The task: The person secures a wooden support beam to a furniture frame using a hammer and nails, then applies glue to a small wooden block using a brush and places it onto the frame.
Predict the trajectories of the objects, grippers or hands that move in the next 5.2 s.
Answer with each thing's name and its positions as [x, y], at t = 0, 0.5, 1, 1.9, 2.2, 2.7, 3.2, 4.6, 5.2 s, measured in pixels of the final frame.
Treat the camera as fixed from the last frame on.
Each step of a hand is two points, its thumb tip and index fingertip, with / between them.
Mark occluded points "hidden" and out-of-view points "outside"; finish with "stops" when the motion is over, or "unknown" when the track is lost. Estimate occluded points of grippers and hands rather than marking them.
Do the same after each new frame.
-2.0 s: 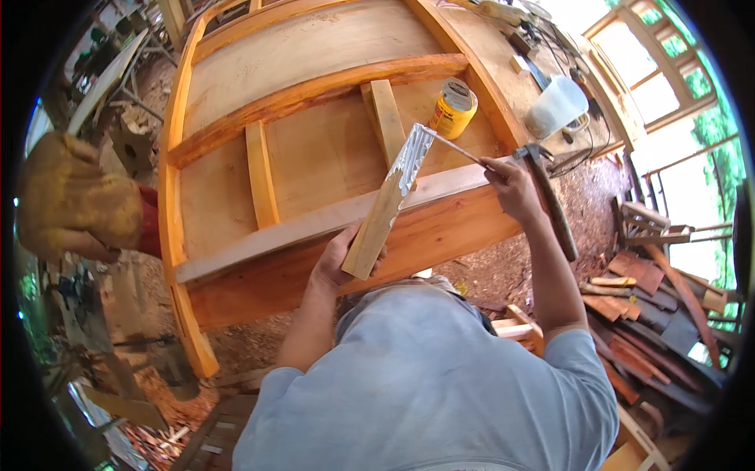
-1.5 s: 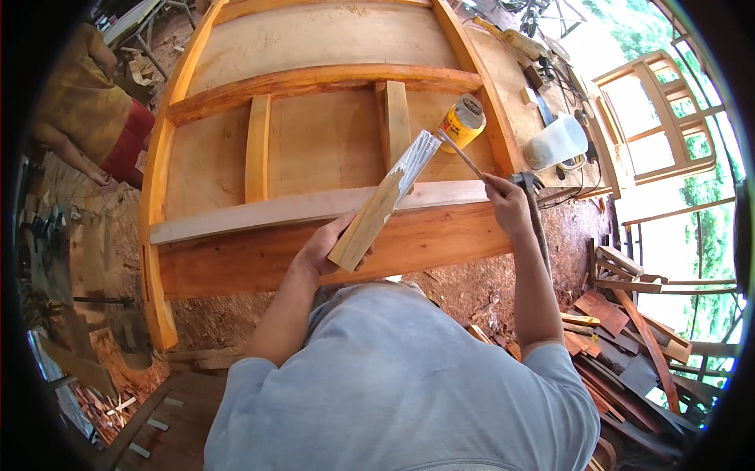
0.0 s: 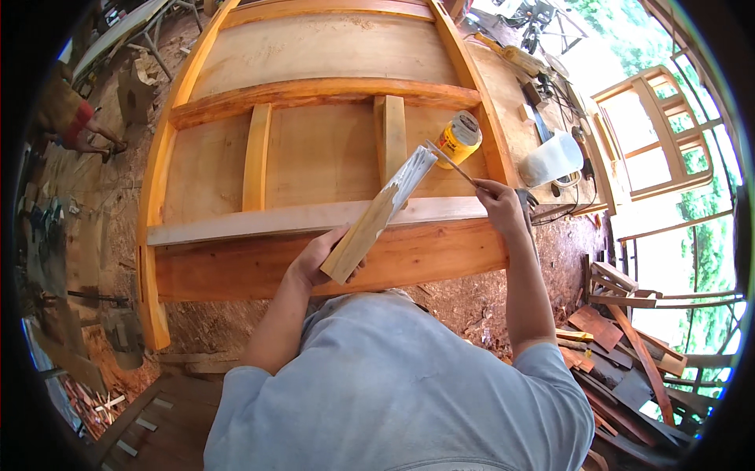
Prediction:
pale wooden block: [379, 214] [379, 213] [377, 213] [378, 213] [378, 214] [380, 213] [376, 212] [367, 189] [359, 175]
thin glue spreading stick: [458, 170] [445, 193] [436, 191] [433, 187] [422, 218] [411, 214] [424, 241] [513, 151] [475, 126]
left hand: [342, 219]/[367, 235] [343, 218]/[367, 235] [343, 218]/[368, 235] [341, 218]/[367, 234] [343, 220]/[367, 236] [343, 218]/[366, 233] [338, 219]/[363, 237] [332, 205]/[359, 220] [333, 189]/[357, 203]
right hand: [477, 188]/[475, 179] [470, 216]/[463, 207] [470, 205]/[465, 194] [462, 206]/[459, 197] [456, 233]/[449, 223] [446, 229]/[440, 220] [468, 238]/[462, 228] [538, 170]/[535, 166] [499, 117]/[501, 119]

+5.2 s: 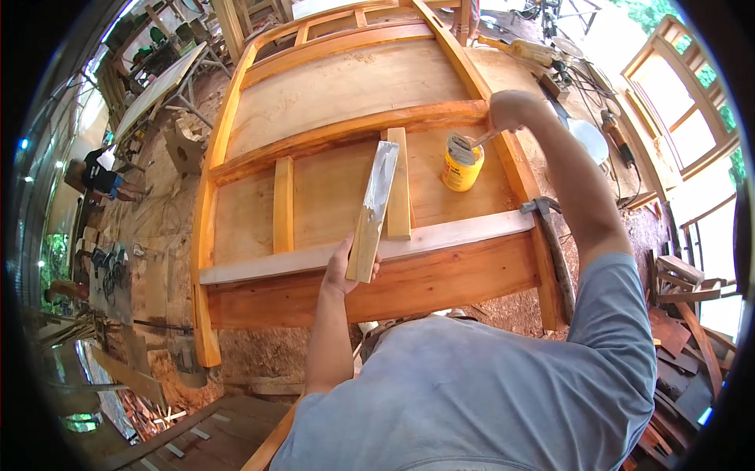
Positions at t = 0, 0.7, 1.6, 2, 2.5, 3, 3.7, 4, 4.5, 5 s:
pale wooden block: [373, 211] [385, 212] stops
thin glue spreading stick: [484, 139] [483, 186] [456, 187] [421, 232] [444, 168] [416, 207] [402, 253] [404, 187] [396, 241] [402, 248]
left hand: [349, 228]/[375, 237] [355, 219]/[381, 231] [364, 208]/[389, 222] [362, 209]/[384, 223] [362, 214]/[383, 222] [361, 215]/[381, 224] [362, 215]/[381, 224] stops
right hand: [505, 124]/[509, 125] [507, 213]/[500, 205] [476, 207]/[475, 200] [448, 250]/[444, 242] [460, 186]/[460, 180] [437, 234]/[435, 229] [432, 263]/[431, 255] [430, 206]/[430, 198] [420, 265]/[418, 260] [429, 265]/[428, 257]

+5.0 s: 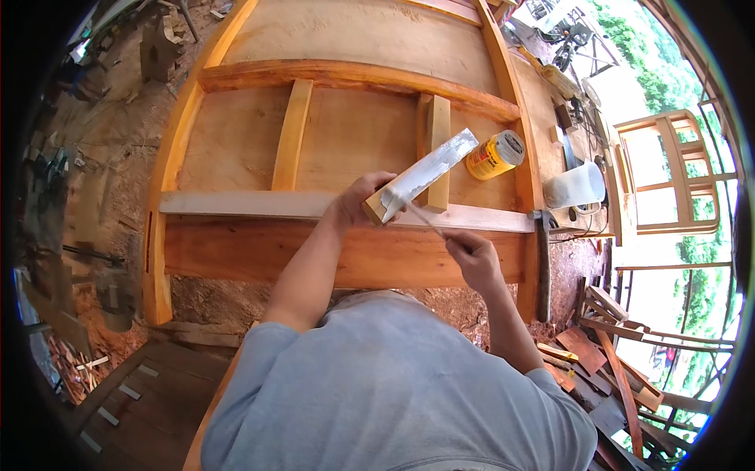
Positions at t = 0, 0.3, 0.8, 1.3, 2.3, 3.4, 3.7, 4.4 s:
pale wooden block: [420, 175] [419, 175] [418, 174] [409, 179] [381, 207] [394, 204] stops
thin glue spreading stick: [422, 218] [409, 217] [398, 213] [471, 186] [451, 169] [387, 245] [422, 188] [421, 199]
left hand: [396, 172]/[412, 188] [395, 173]/[412, 187] [392, 173]/[409, 187] [374, 177]/[397, 196] [340, 207]/[367, 225] [360, 206]/[381, 220] stops
right hand: [448, 242]/[445, 233] [446, 236]/[443, 225] [432, 237]/[430, 227] [482, 217]/[475, 211] [468, 192]/[466, 186] [430, 259]/[424, 250] [449, 220]/[448, 206] [446, 235]/[445, 223]

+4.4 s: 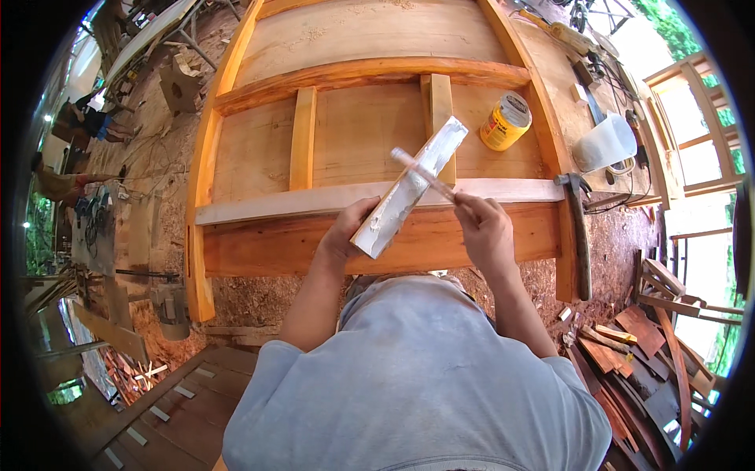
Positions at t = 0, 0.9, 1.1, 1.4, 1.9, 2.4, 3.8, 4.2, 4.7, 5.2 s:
pale wooden block: [409, 186] [407, 186] [407, 187] [412, 188] [289, 127] [293, 127] [291, 127] [297, 125] [301, 128] [303, 130]
thin glue spreading stick: [429, 178] [446, 210] [472, 152] [459, 203] [502, 145] [483, 124] [507, 133] [506, 136] [506, 132] [503, 130]
left hand: [375, 195]/[399, 205] [362, 196]/[391, 209] [361, 197]/[392, 210] [366, 204]/[396, 210] [291, 165]/[273, 164] [296, 159]/[275, 166] [299, 165]/[280, 172] [303, 162]/[286, 170] [309, 163]/[291, 171] [313, 179]/[294, 173]
right hand: [460, 211]/[458, 199] [485, 211]/[481, 199] [493, 181]/[490, 173] [483, 224]/[474, 218] [508, 174]/[502, 167] [489, 153]/[483, 142] [509, 158]/[500, 154] stops

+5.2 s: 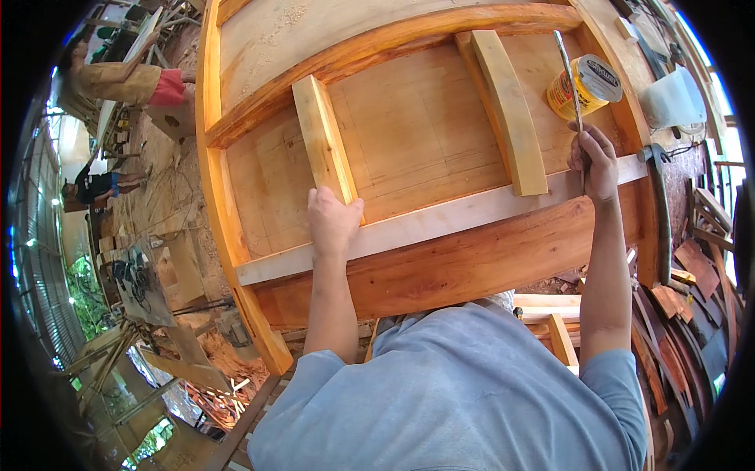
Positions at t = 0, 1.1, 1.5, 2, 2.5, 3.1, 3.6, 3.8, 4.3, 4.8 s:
thin glue spreading stick: [573, 94] [549, 85] [553, 80] [547, 85] [657, 169] [704, 193] [652, 88] [610, 71] [641, 102] [666, 130]
yellow glue jar: [584, 87] [584, 87] [584, 87] [584, 87] [584, 87] [593, 81] [613, 88] stops
left hand: [356, 197]/[330, 196] [323, 95]/[304, 95] [326, 90]/[310, 90] [356, 201]/[331, 196] [360, 172]/[325, 171] [588, 87]/[571, 64] [609, 105]/[589, 69] [612, 103]/[597, 71] [600, 112]/[581, 91] [513, 158]/[495, 155]
right hand: [583, 130]/[570, 121] [564, 129]/[557, 127] [567, 123]/[558, 120] [558, 132]/[553, 124] [656, 215]/[653, 203] [694, 242]/[693, 234] [680, 98]/[674, 98] [628, 69]/[626, 67] [674, 133]/[671, 122] [672, 166]/[663, 162]

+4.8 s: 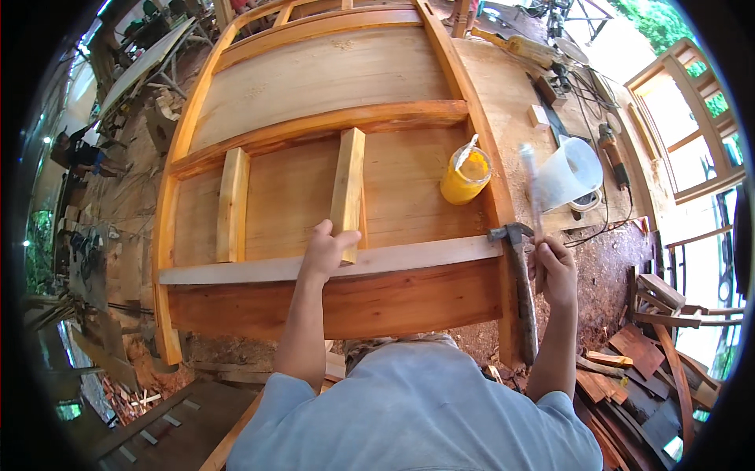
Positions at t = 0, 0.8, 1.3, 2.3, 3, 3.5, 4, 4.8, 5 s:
pale wooden block: [347, 194] [361, 185] [364, 183] [356, 274] [345, 277] [341, 242] [357, 251] [380, 275] [384, 281]
thin glue spreading stick: [534, 206] [609, 246] [603, 247] [437, 245] [468, 260] [487, 268] [519, 309] [468, 276] [452, 267]
left hand: [354, 232]/[345, 229] [334, 160]/[367, 172] [337, 159]/[376, 172] [335, 274]/[359, 297] [327, 280]/[320, 269] [361, 257]/[343, 238] [453, 260]/[444, 252] [322, 271]/[326, 277] [343, 272]/[359, 298]
right hand: [539, 242]/[528, 239] [578, 284]/[578, 266] [568, 286]/[569, 266] [448, 284]/[447, 267] [452, 296]/[462, 280] [474, 309]/[484, 293] [498, 339]/[507, 326] [465, 317]/[468, 303] [451, 307]/[457, 294]

